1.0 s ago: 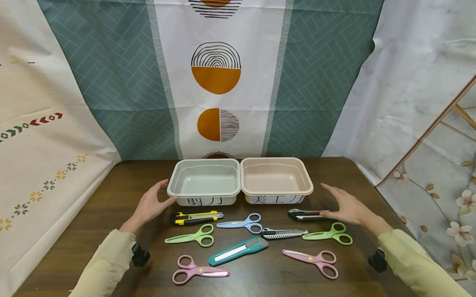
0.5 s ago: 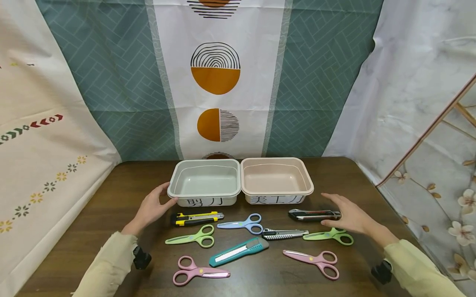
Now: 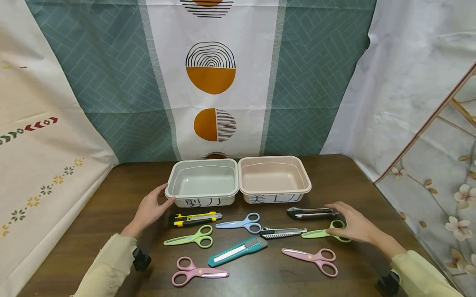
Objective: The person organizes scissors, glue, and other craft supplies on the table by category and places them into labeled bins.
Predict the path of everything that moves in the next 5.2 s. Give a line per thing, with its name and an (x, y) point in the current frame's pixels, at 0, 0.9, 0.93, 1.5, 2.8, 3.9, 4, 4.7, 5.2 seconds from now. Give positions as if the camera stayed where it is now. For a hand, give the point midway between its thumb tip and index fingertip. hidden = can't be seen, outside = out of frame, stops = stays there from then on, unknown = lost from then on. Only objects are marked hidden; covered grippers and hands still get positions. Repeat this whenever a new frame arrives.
green scissors: (328, 233) (328, 233) (328, 233) (329, 235) (302, 204) (257, 184) (253, 184) (232, 183) (226, 177)
right hand: (323, 219) (332, 233) (332, 233) (336, 238) (309, 206) (265, 185) (260, 184) (239, 182) (232, 177)

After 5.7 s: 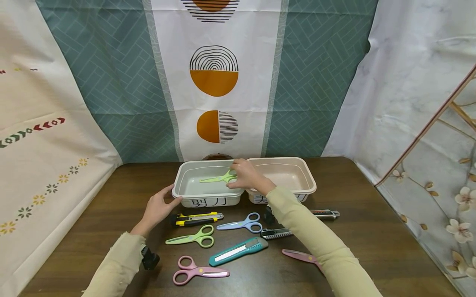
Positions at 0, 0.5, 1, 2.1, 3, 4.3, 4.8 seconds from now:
green scissors: (222, 178) (223, 183) (220, 183) (217, 192) stops
right hand: (226, 178) (227, 183) (223, 183) (222, 177) (241, 185) (291, 213) (303, 229)

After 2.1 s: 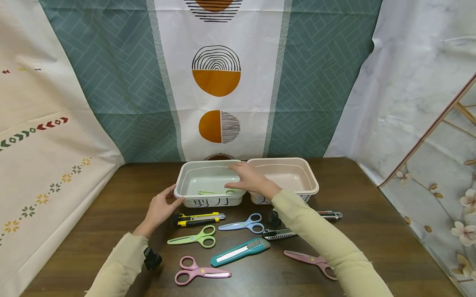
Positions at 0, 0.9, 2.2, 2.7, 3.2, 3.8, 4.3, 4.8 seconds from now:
right hand: (224, 177) (243, 186) (293, 214) (305, 230) (315, 251) (323, 263) stops

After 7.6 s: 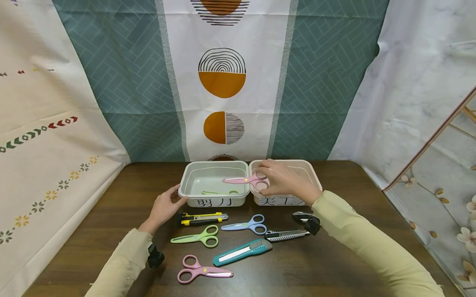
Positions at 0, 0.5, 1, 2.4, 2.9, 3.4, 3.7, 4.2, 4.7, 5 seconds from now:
pink scissors: (248, 180) (238, 176) (232, 175) (228, 184) stops
right hand: (256, 183) (244, 178) (237, 177) (232, 185) (228, 184) (226, 180) (227, 180) (230, 188) (235, 208) (242, 217)

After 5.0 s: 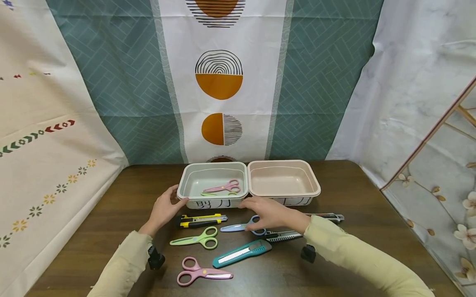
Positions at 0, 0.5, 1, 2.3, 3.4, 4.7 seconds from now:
blue scissors: (246, 227) (246, 227) (246, 226) (244, 224) (240, 214) (226, 181)
right hand: (240, 219) (249, 224) (252, 226) (249, 226) (247, 214) (232, 181)

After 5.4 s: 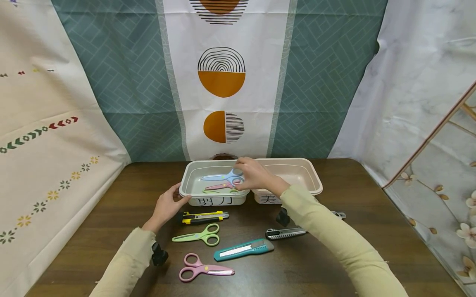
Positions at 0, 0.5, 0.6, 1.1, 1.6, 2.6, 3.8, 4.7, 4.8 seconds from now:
blue scissors: (226, 177) (227, 176) (227, 176) (227, 178) (226, 180) (226, 183) stops

